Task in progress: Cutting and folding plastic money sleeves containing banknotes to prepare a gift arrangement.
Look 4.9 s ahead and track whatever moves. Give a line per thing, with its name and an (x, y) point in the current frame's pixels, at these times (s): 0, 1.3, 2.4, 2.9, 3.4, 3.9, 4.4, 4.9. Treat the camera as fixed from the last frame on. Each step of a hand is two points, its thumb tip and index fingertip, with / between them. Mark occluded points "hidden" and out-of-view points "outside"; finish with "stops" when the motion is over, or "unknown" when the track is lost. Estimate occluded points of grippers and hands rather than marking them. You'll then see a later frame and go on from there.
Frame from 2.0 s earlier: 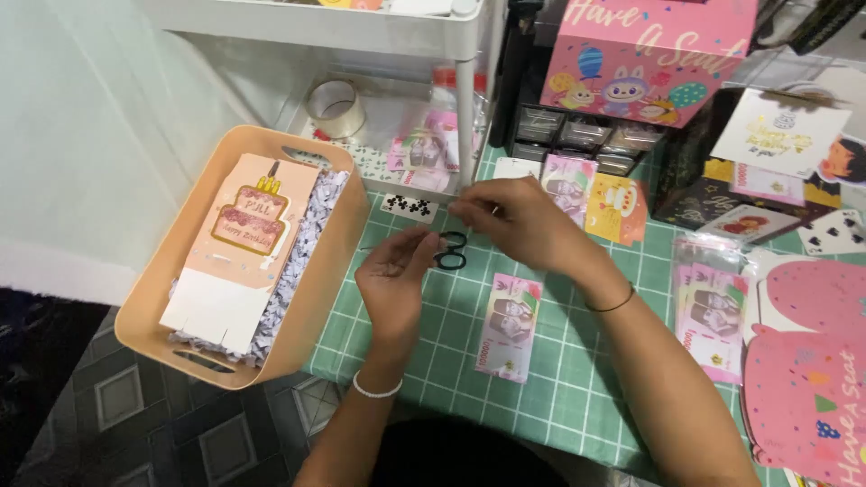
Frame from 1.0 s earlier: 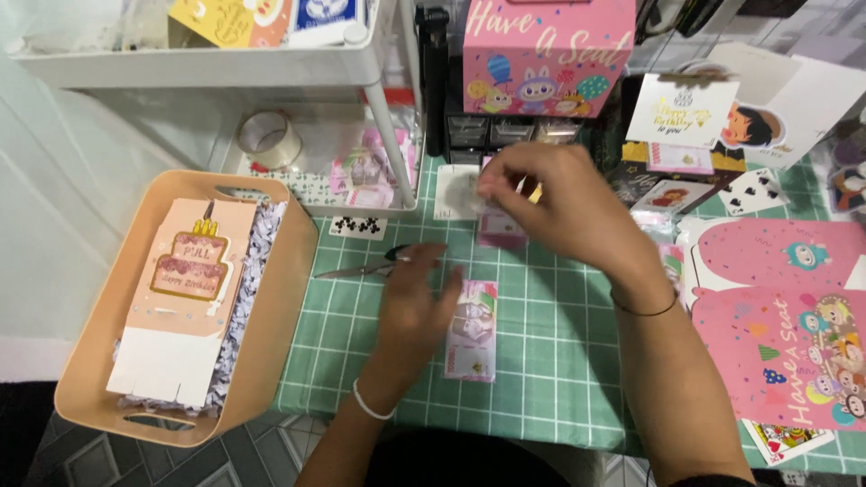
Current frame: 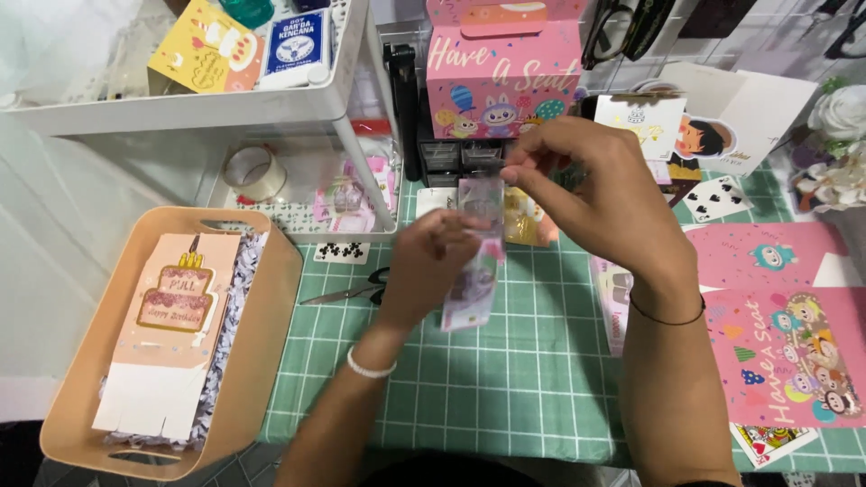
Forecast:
clear sleeve with pink banknote: (471, 281) (455, 267) (455, 267) (455, 269) (455, 269) (456, 271) (457, 271) (452, 258)
strip of clear tape: (489, 200) (461, 209) stops
left hand: (473, 238)/(474, 233) (467, 217)/(468, 206) (451, 206)/(470, 207) (449, 207)/(468, 205) (449, 208)/(470, 206) (449, 208)/(470, 210) (452, 207)/(466, 201) (446, 201)/(460, 197)
right hand: (505, 170)/(514, 173) (466, 192)/(482, 198) (461, 200)/(477, 195) (464, 204)/(478, 196) (462, 206)/(478, 197) (464, 207)/(481, 197) (466, 204)/(474, 196) (469, 200)/(469, 189)

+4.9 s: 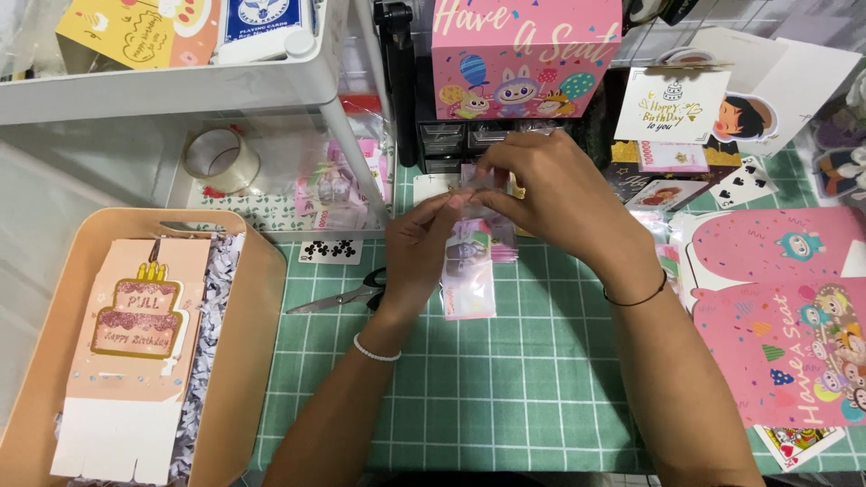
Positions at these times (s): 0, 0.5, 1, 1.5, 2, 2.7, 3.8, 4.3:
clear sleeve with pink banknote: (468, 268) (470, 271) (480, 266) (498, 246) (529, 289) (522, 288) (513, 295) (510, 301)
strip of clear tape: (472, 204) (466, 204) (473, 195) (480, 202) (502, 230) (509, 227) (501, 232) (501, 237)
left hand: (455, 196)/(470, 191) (447, 194)/(466, 188) (448, 192)/(461, 186) (446, 195)/(458, 197) (471, 248)/(463, 223) (458, 227)/(440, 200) (455, 235)/(440, 206) (477, 251)/(470, 222)
right hand: (483, 196)/(483, 184) (471, 207)/(479, 170) (480, 196)/(472, 169) (516, 215)/(508, 211) (535, 227)/(529, 218) (533, 226)/(528, 213) (529, 239)/(523, 223) (521, 243)/(516, 229)

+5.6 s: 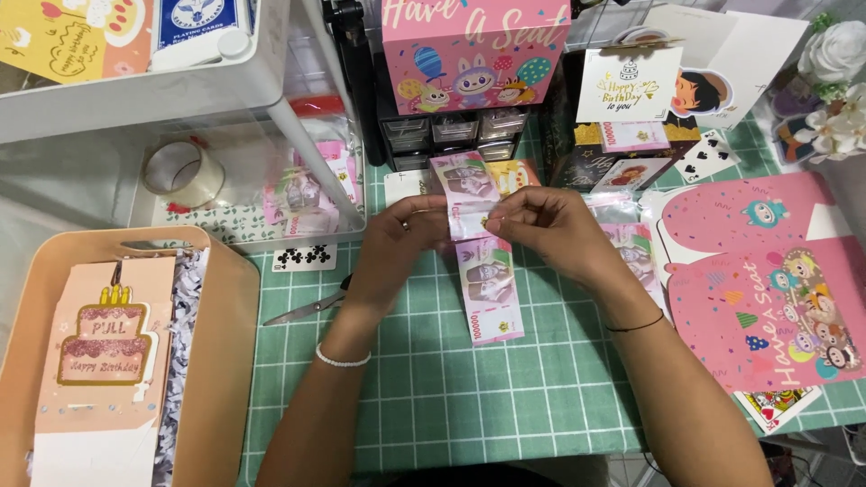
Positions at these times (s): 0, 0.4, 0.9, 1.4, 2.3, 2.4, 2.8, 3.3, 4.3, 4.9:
left hand: (444, 224)/(447, 199) (455, 235)/(445, 203) (455, 239)/(444, 204) (455, 228)/(440, 199) (451, 230)/(446, 213) (452, 231)/(449, 214) (452, 230)/(449, 214) (452, 224)/(450, 209) stops
right hand: (489, 230)/(487, 214) (493, 220)/(491, 209) (496, 214)/(499, 204) (494, 215)/(499, 205) (495, 216)/(503, 192) (495, 216)/(503, 191) (496, 219)/(499, 211) (496, 217)/(500, 211) (489, 223)/(490, 211) (486, 211)/(486, 221)

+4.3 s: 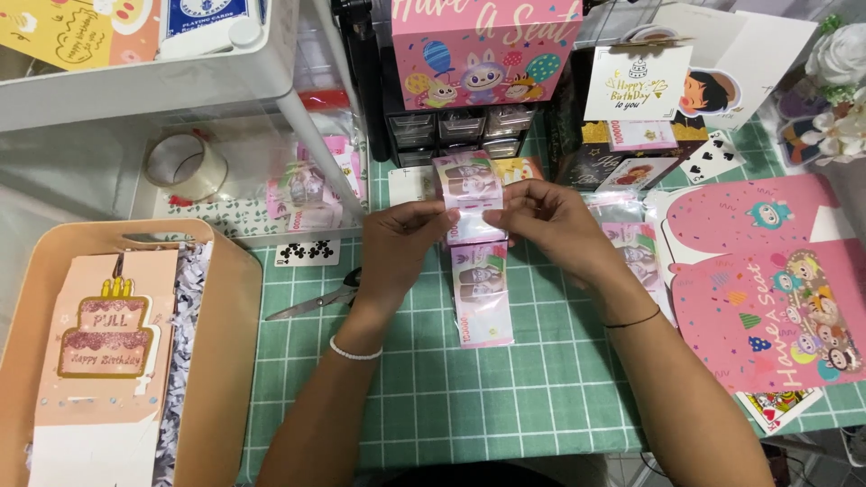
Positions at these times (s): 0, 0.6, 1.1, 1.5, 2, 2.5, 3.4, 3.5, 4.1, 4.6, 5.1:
clear sleeve with pink banknote: (482, 292) (480, 298) (480, 300) (482, 304) (482, 307) (470, 309) (480, 298) (480, 299) (476, 294) (479, 294) (485, 292)
left hand: (457, 214)/(451, 202) (455, 219)/(450, 205) (452, 223)/(451, 207) (458, 226)/(460, 213) (455, 225)/(455, 204) (451, 220)/(444, 205) (459, 223)/(449, 218) (460, 224)/(449, 217) (437, 219)/(445, 209) (441, 239)/(446, 221) (450, 260)/(445, 218)
right hand: (494, 220)/(495, 209) (491, 208)/(491, 219) (493, 207)/(486, 210) (461, 211)/(463, 205) (474, 213)/(478, 202) (473, 208)/(490, 169) (460, 205)/(473, 185) (459, 206)/(471, 179) (487, 194)/(486, 165) (483, 207)/(485, 180) (489, 202)/(485, 185)

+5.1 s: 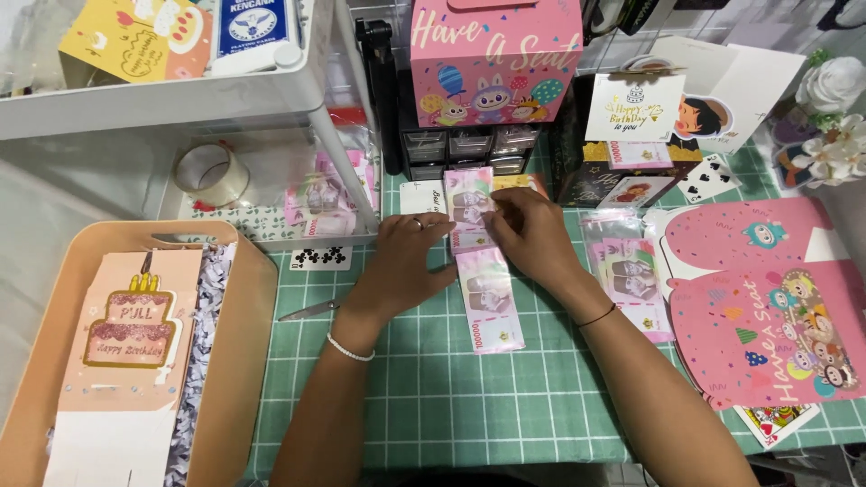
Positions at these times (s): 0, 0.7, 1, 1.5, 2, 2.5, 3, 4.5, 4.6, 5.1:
clear sleeve with pink banknote: (490, 299) (489, 298) (490, 298) (486, 300) (472, 304) (474, 305) (478, 302) stops
left hand: (456, 267)/(453, 228) (456, 261)/(453, 226) (454, 264)/(452, 228) (445, 265)/(454, 229) (464, 279)/(466, 234) (468, 288)/(465, 237) (482, 288)/(462, 237) (444, 270)/(459, 239) (445, 269)/(461, 243) (449, 262)/(461, 238)
right hand: (495, 214)/(492, 197) (494, 215)/(489, 198) (491, 215)/(489, 201) (489, 221)/(491, 202) (489, 225)/(483, 211) (491, 226)/(485, 212) (491, 226)/(486, 212) (503, 266)/(495, 232) (500, 263)/(492, 233) (498, 261)/(494, 231)

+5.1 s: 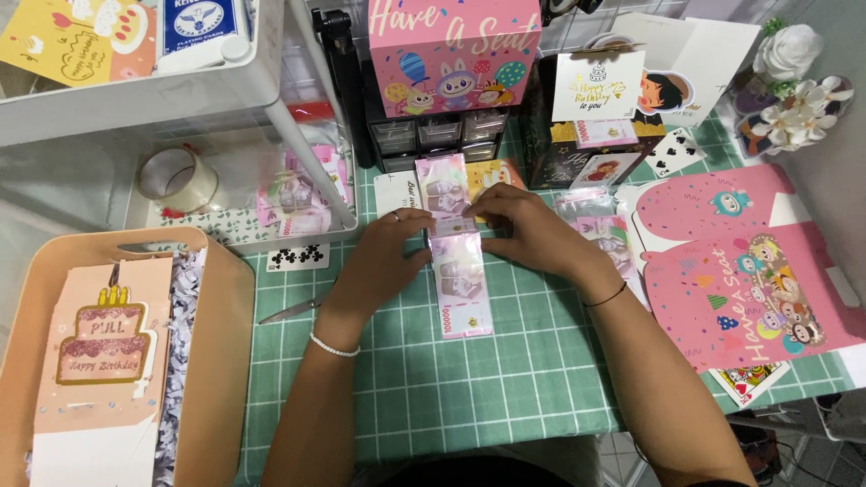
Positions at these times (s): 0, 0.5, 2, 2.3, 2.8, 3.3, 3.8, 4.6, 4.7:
black-handled scissors: (310, 306) (310, 306) (310, 306) (310, 306) (310, 306) (310, 306) (310, 306) (344, 308) (343, 312)
clear sleeve with pink banknote: (602, 239) (602, 239) (602, 239) (602, 239) (609, 259) (548, 259) (539, 262) (530, 276) (530, 276)
left hand: (428, 252)/(438, 227) (431, 236)/(435, 216) (435, 222)/(434, 217) (435, 224)/(437, 221) (432, 222)/(435, 220) (442, 228)/(442, 231) (364, 291)/(350, 268) (352, 315)/(351, 298) (353, 316)/(356, 304)
right hand: (477, 247)/(470, 218) (541, 213)/(539, 198) (607, 236)/(620, 211) (618, 232)/(632, 196) (627, 213)/(627, 203) (557, 209)/(555, 194) (536, 235)/(539, 195) (498, 239)/(495, 214) (463, 259)/(459, 246)

